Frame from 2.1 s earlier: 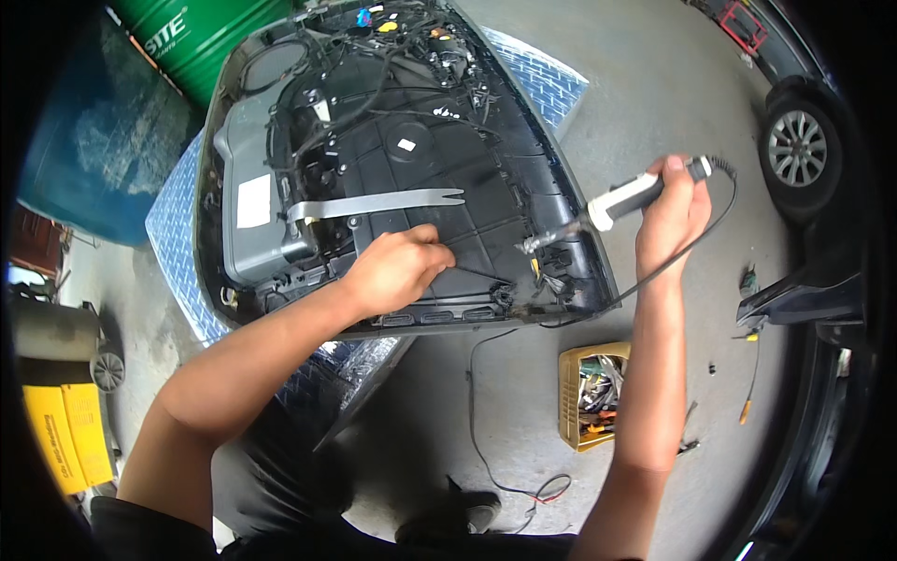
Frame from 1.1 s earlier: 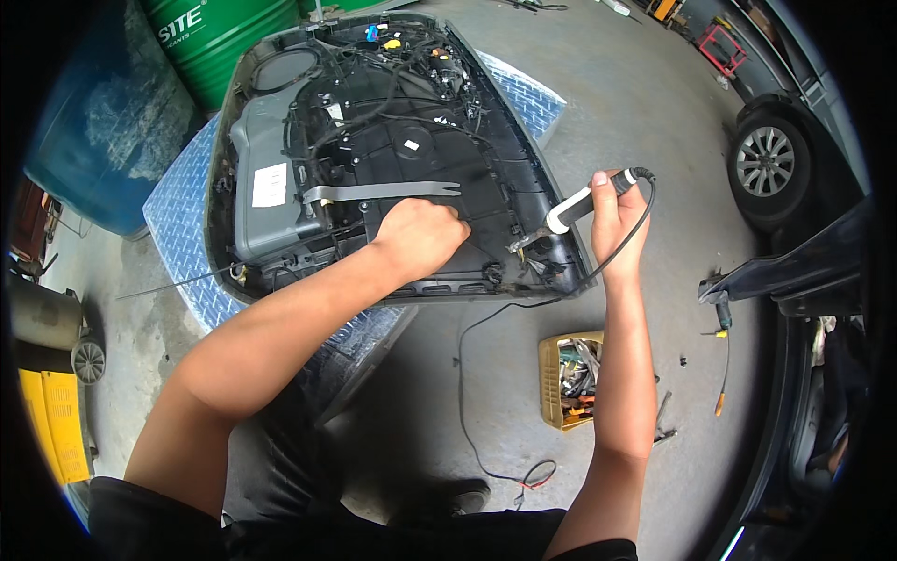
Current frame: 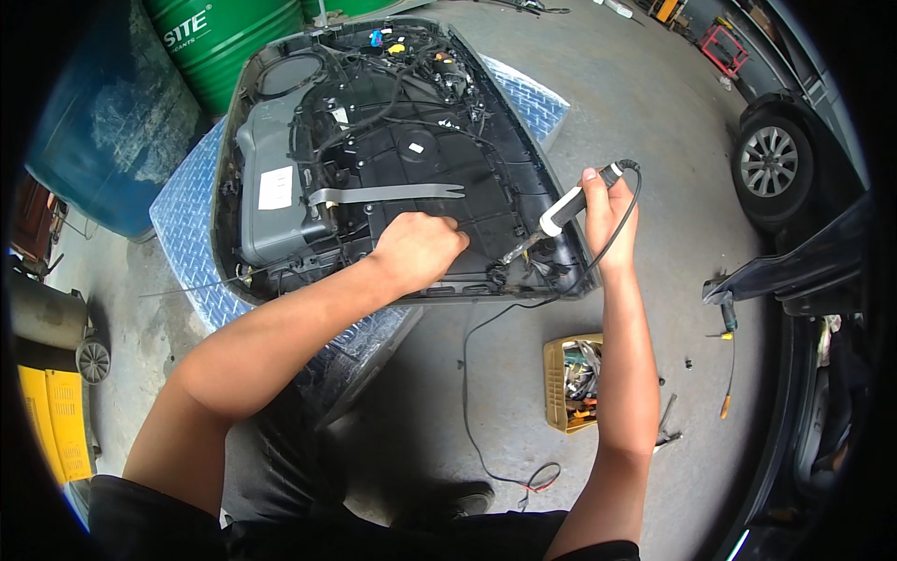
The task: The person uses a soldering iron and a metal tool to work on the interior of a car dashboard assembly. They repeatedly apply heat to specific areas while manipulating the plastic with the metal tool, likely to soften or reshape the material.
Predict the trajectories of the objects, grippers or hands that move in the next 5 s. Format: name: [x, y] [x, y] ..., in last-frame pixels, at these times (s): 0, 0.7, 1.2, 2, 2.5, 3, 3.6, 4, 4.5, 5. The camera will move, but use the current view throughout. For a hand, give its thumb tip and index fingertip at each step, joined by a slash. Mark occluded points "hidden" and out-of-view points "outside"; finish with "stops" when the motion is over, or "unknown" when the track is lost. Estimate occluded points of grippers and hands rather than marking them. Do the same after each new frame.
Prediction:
black and white soldering iron: [558, 216] [555, 211] [555, 208] [542, 160] [487, 170] [503, 182] [507, 185] [610, 186] [587, 216] [575, 220]
long thin black plastic rod: [308, 261] [306, 256] [306, 253] [305, 225] [310, 220] [359, 193] [310, 120] [323, 152] [322, 131] [323, 129]
left hand: [442, 251]/[445, 249] [438, 256]/[443, 251] [441, 253]/[446, 249] [437, 212]/[440, 204] [459, 213]/[456, 197] [477, 260]/[462, 249] [465, 184]/[471, 186] [465, 195]/[474, 195] [475, 205]/[482, 208] [476, 215]/[483, 222]
right hand: [589, 170]/[583, 188] [583, 160]/[583, 181] [583, 158]/[579, 178] [524, 200]/[533, 179] [500, 232]/[483, 203] [513, 228]/[502, 208] [514, 217]/[511, 199] [645, 188]/[640, 173] [626, 189]/[613, 196] [611, 188]/[600, 199]

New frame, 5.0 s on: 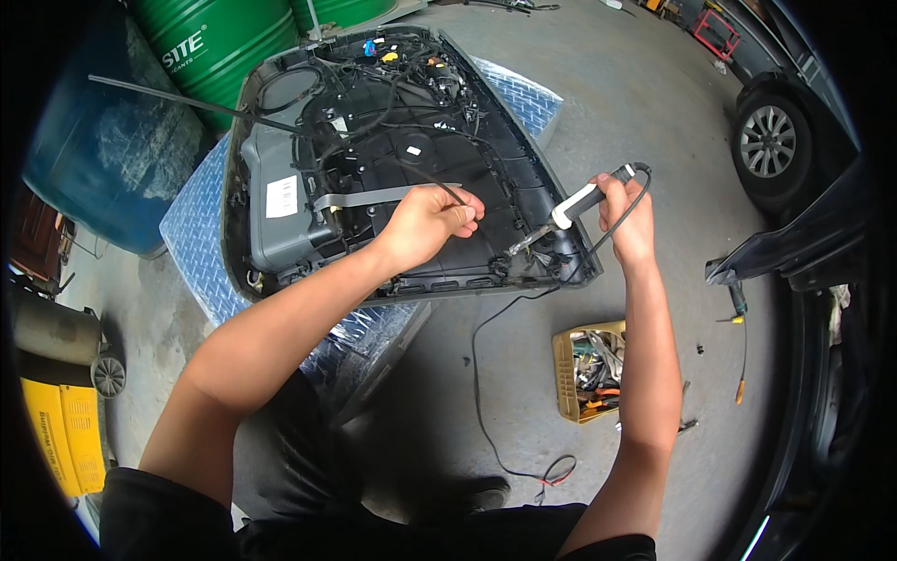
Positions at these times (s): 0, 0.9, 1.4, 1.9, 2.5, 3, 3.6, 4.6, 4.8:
long thin black plastic rod: [322, 137] [307, 166] [308, 173] [308, 173] [310, 170] [312, 166] [312, 167] [308, 174] [308, 175]

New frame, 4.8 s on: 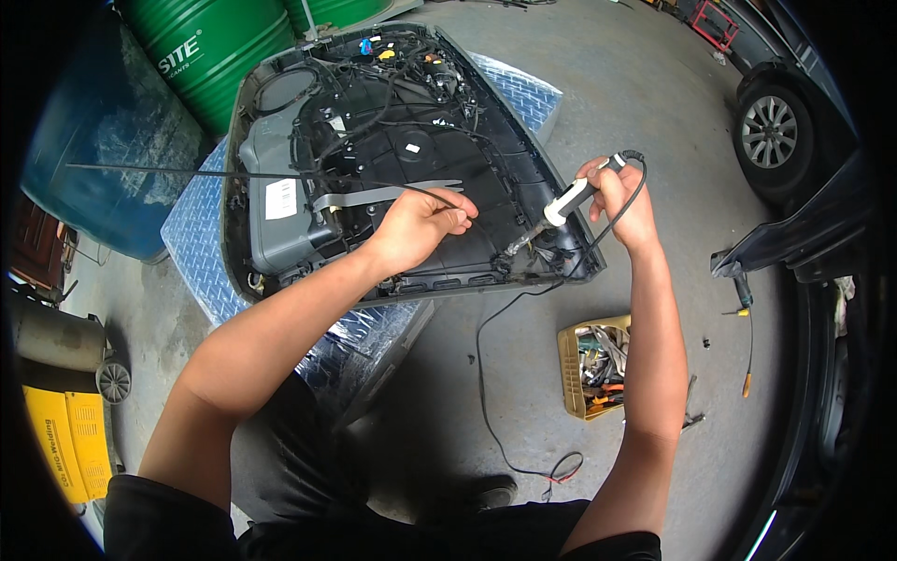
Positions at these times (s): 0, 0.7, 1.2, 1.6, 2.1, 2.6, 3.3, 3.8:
left hand: [462, 214]/[472, 214] [461, 211]/[471, 213] [461, 210]/[471, 213] [460, 210]/[470, 212] [461, 213]/[470, 213] [458, 212]/[470, 215] [432, 178]/[443, 178] [401, 178]/[412, 180]

